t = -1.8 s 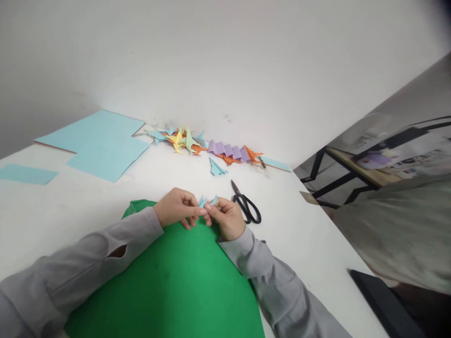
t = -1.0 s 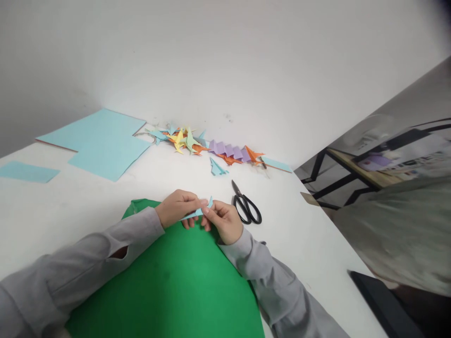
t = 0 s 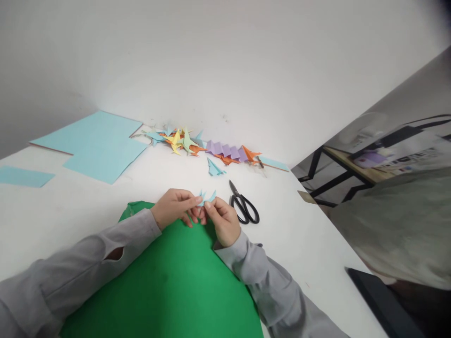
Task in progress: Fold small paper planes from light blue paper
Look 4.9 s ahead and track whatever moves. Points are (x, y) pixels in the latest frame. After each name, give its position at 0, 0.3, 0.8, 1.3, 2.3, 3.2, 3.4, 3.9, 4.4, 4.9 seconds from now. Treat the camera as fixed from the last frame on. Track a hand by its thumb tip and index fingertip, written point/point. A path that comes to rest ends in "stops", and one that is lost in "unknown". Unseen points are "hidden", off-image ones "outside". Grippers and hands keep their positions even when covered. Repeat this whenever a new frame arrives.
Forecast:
small light blue paper plane: (204, 201) (199, 204) (200, 198) (195, 192) (195, 193) (197, 193) (197, 195) (199, 198) stops
left hand: (206, 200)/(198, 210) (205, 212)/(201, 206) (204, 202)/(202, 201) (202, 197)/(198, 195) (203, 200)/(197, 197) (201, 198)/(198, 196) (202, 202)/(200, 199) (205, 206)/(202, 202) stops
right hand: (205, 202)/(204, 213) (203, 205)/(202, 205) (204, 205)/(203, 204) (213, 201)/(216, 196) (208, 204)/(210, 205) (216, 199)/(210, 198) (211, 205)/(207, 206) (208, 205)/(204, 212) (214, 200)/(205, 209) (207, 203)/(205, 205)

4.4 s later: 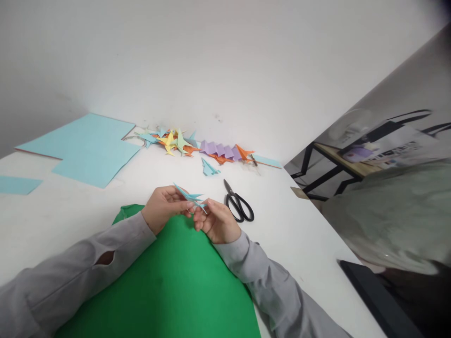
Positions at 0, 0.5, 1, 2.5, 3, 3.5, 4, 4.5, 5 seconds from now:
small light blue paper plane: (191, 198) (192, 199) (189, 195) (188, 197) (188, 197) (188, 195) (183, 191) (183, 191) (185, 194)
left hand: (196, 205)/(193, 200) (197, 206)/(194, 201) (194, 201)/(191, 197) (196, 205)/(194, 198) (197, 206)/(194, 200) (195, 199)/(191, 197) (193, 197)/(188, 190) (193, 197)/(187, 193) (195, 201)/(190, 196)
right hand: (207, 201)/(198, 210) (200, 204)/(199, 205) (213, 196)/(209, 193) (197, 206)/(201, 203) (199, 204)/(202, 206) (200, 202)/(200, 203) (203, 203)/(201, 194) (207, 199)/(205, 210) (199, 202)/(200, 197)

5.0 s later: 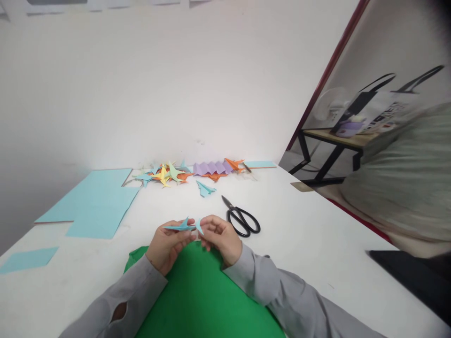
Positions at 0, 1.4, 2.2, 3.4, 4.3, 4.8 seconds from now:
small light blue paper plane: (183, 227) (195, 236) (195, 235) (194, 230) (176, 215) (177, 214)
black-handled scissors: (239, 217) (239, 217) (239, 217) (239, 217) (234, 219) (226, 246)
left hand: (193, 232)/(188, 228) (195, 233)/(194, 237) (194, 236)/(192, 233) (193, 232)/(190, 227) (175, 217)/(172, 214) (175, 216)/(175, 214)
right hand: (198, 231)/(199, 226) (200, 232)/(199, 230) (203, 228)/(198, 225) (198, 231)/(196, 234) (234, 225)/(234, 214) (226, 219)/(197, 237)

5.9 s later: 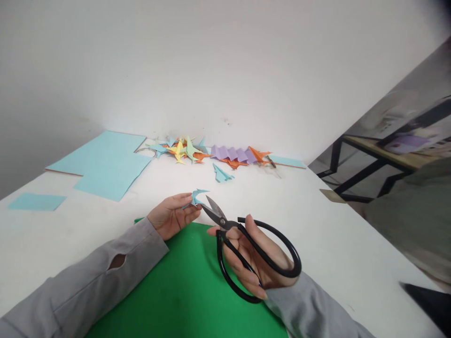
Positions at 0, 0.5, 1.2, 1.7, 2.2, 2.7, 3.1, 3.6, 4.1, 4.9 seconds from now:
black-handled scissors: (247, 246) (247, 250) (244, 256) (243, 255) (243, 256) (244, 257) (244, 257) (243, 258) (243, 260) (241, 262)
right hand: (240, 213)/(208, 233) (241, 217)/(211, 238) (238, 227)/(200, 241) (234, 222)/(195, 237) (233, 227)/(196, 237) (234, 228)/(196, 238) (231, 228)/(195, 238) (230, 225)/(197, 239) (231, 225)/(197, 240) (229, 227)/(195, 242)

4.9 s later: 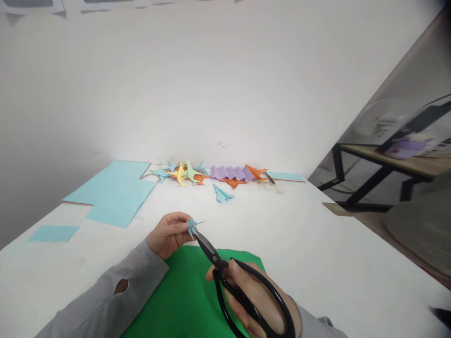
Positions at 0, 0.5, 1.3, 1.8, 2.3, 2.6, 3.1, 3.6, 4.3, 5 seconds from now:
small light blue paper plane: (192, 226) (186, 213) (198, 223) stops
left hand: (191, 225)/(191, 222) (184, 214)/(182, 210) (195, 224)/(194, 221) (195, 225)/(195, 221) (195, 225)/(194, 221) (196, 226)/(195, 221) (196, 225)/(195, 221) (197, 226)/(195, 222) (201, 227)/(196, 223) (201, 227)/(197, 222)
right hand: (228, 251)/(200, 268) (231, 258)/(209, 259) (231, 248)/(199, 262) (231, 246)/(199, 260) (230, 247)/(198, 262) (230, 247)/(198, 261) (232, 247)/(199, 261) (231, 244)/(199, 261) (232, 245)/(202, 264) (232, 243)/(202, 266)

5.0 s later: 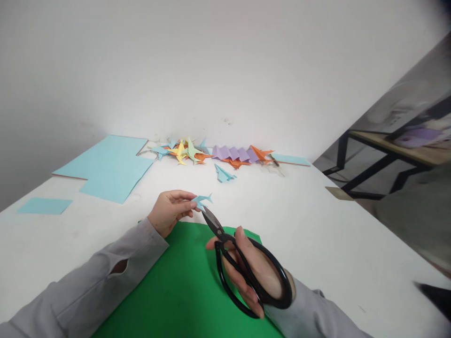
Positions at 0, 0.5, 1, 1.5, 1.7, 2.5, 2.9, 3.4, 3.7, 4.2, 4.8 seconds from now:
small light blue paper plane: (199, 201) (199, 201) (199, 201) (199, 201) (199, 202) (199, 202) (199, 203) (200, 202) (186, 186) (194, 199) (219, 227)
black-handled scissors: (241, 262) (242, 263) (243, 264) (243, 263) (242, 262) (243, 263) (243, 264) (243, 265) (241, 239) (252, 214) (258, 217)
left hand: (201, 204)/(196, 198) (200, 204)/(197, 199) (200, 204)/(196, 199) (198, 204)/(196, 199) (199, 205)/(196, 199) (200, 206)/(196, 200) (199, 205)/(196, 201) (200, 206)/(196, 201) (185, 191)/(181, 186) (193, 201)/(195, 197) (223, 223)/(212, 225)
right hand: (234, 220)/(201, 240) (236, 221)/(202, 244) (236, 222)/(202, 245) (234, 222)/(202, 245) (236, 220)/(200, 247) (242, 220)/(203, 249) (244, 218)/(205, 251) (240, 221)/(208, 257) (223, 229)/(232, 219) (246, 213)/(249, 211) (224, 224)/(222, 232)

